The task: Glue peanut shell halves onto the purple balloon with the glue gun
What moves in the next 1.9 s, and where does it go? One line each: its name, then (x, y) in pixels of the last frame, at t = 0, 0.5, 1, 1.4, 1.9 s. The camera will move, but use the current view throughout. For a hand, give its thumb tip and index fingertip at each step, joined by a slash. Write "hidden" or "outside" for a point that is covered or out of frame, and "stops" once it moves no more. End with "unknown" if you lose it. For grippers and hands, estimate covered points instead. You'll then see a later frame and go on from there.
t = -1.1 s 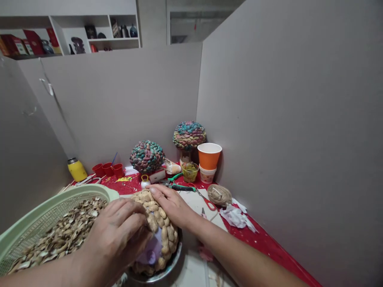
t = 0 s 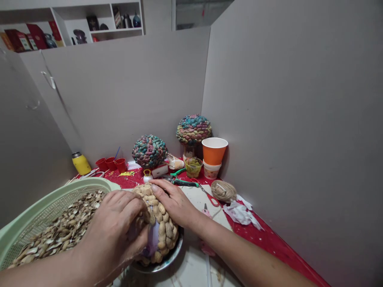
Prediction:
left hand: (145, 220)/(147, 216) (122, 194)/(126, 179) (135, 207)/(142, 180) (139, 207)/(147, 183) (142, 206)/(146, 181)

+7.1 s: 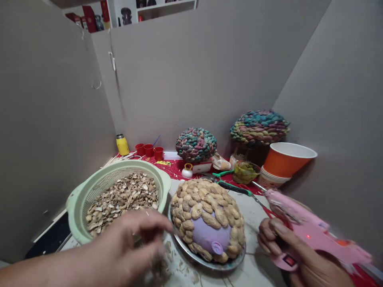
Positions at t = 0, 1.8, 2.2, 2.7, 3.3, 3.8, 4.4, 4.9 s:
pink hot glue gun: (308, 230) (313, 230) (313, 233) (311, 235) (336, 246) (332, 246) (323, 245) (319, 243)
peanut shell half: hidden hidden (132, 182) (128, 188) (199, 221) (231, 226) (221, 219) (217, 215)
left hand: (166, 239)/(172, 234) (140, 184)/(141, 181) (136, 185)/(131, 184) (131, 189)/(133, 182) (199, 220)/(202, 227) (229, 236)/(231, 228) (211, 217)/(226, 220) (213, 216)/(223, 221)
right hand: (270, 219)/(270, 237) (270, 220)/(264, 235) (278, 222)/(271, 238) (273, 223)/(266, 239) (294, 236)/(278, 246) (296, 236)/(279, 248) (286, 235)/(270, 245) (285, 234)/(269, 248)

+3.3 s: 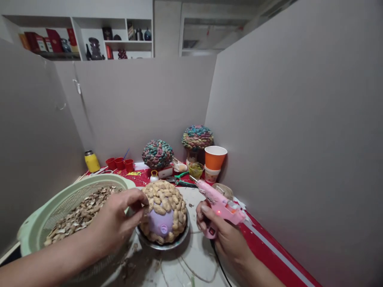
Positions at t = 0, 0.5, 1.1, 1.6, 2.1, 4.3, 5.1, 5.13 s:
pink hot glue gun: (220, 206) (220, 207) (218, 208) (217, 208) (217, 208) (221, 247) (214, 249) (214, 249)
peanut shell half: (145, 209) (166, 207) (161, 205) (160, 203) (159, 204) (184, 243) (187, 247) (187, 247)
left hand: (145, 208)/(147, 213) (162, 213)/(167, 210) (156, 206)/(163, 204) (158, 205)/(163, 206) (159, 206)/(161, 208) (183, 239)/(180, 241) (189, 255)/(185, 246) (189, 256)/(185, 246)
right hand: (201, 205)/(201, 217) (203, 205)/(202, 218) (200, 207)/(199, 219) (199, 207)/(198, 221) (198, 207)/(198, 222) (192, 236)/(188, 240) (190, 251)/(199, 258) (190, 251)/(198, 258)

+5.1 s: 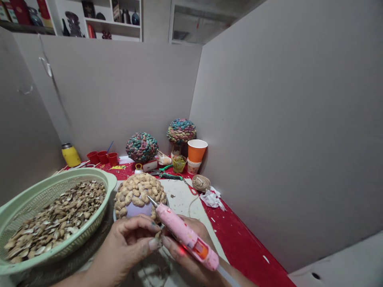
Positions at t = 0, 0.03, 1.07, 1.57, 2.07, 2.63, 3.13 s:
pink hot glue gun: (185, 235) (185, 235) (185, 240) (186, 240) (187, 240) (192, 231) (192, 235)
peanut shell half: (159, 236) (159, 236) (156, 239) (152, 231) (159, 248) (165, 254) (165, 255)
left hand: (160, 244)/(158, 235) (160, 245)/(159, 236) (163, 246)/(151, 237) (157, 232)/(151, 231) (168, 257)/(154, 248) (164, 252)/(158, 246) (163, 253)/(161, 244)

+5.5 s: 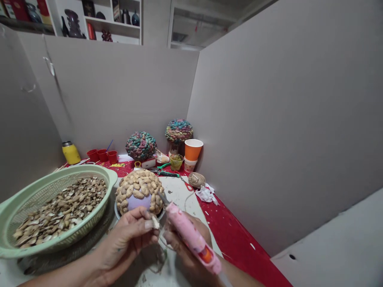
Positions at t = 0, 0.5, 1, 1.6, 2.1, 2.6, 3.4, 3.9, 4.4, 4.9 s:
pink hot glue gun: (190, 237) (204, 195) (187, 214) (164, 239) (164, 240) (163, 239) (167, 239) (166, 240) (167, 238) (166, 235)
peanut shell half: (155, 223) (129, 208) (130, 209) (134, 213) (134, 214) (134, 216) (135, 216) (133, 214) (133, 212) (132, 211)
left hand: (155, 223)/(152, 219) (130, 208)/(127, 205) (128, 207)/(127, 207) (132, 214)/(127, 209) (132, 216)/(125, 210) (134, 216)/(126, 211) (132, 216)/(125, 211) (131, 213)/(125, 208) (130, 211)/(123, 207) (129, 210)/(123, 206)
right hand: (163, 233)/(166, 233) (186, 194)/(184, 209) unknown

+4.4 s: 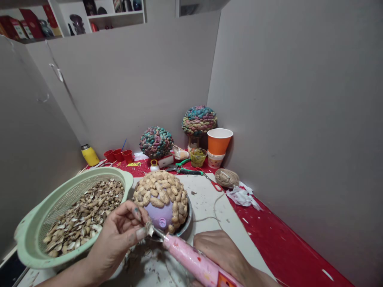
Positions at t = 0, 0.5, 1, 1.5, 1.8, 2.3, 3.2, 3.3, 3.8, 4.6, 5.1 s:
pink hot glue gun: (196, 262) (196, 264) (196, 265) (195, 265) (195, 266) (196, 266) (199, 264) (199, 264) (200, 265) (197, 270) (215, 207)
peanut shell half: (150, 229) (149, 227) (149, 225) (151, 228) (152, 229) (153, 231) (154, 234) (153, 234) (149, 228) (147, 225) (128, 224)
left hand: (146, 229)/(138, 222) (145, 227)/(138, 219) (145, 226)/(139, 218) (148, 229)/(140, 221) (148, 232)/(140, 223) (150, 234)/(142, 224) (150, 237)/(142, 228) (149, 236)/(140, 227) (145, 229)/(137, 222) (143, 226)/(134, 218) (121, 228)/(112, 225)
right hand: (178, 281)/(201, 279) (188, 277)/(208, 282) (187, 278)/(209, 280) (187, 277)/(207, 281) (185, 279)/(210, 282) (185, 280)/(214, 283) (187, 280)/(211, 282) (184, 276)/(210, 281) (186, 276)/(212, 282) (183, 281)/(207, 282) (218, 213)/(224, 214)

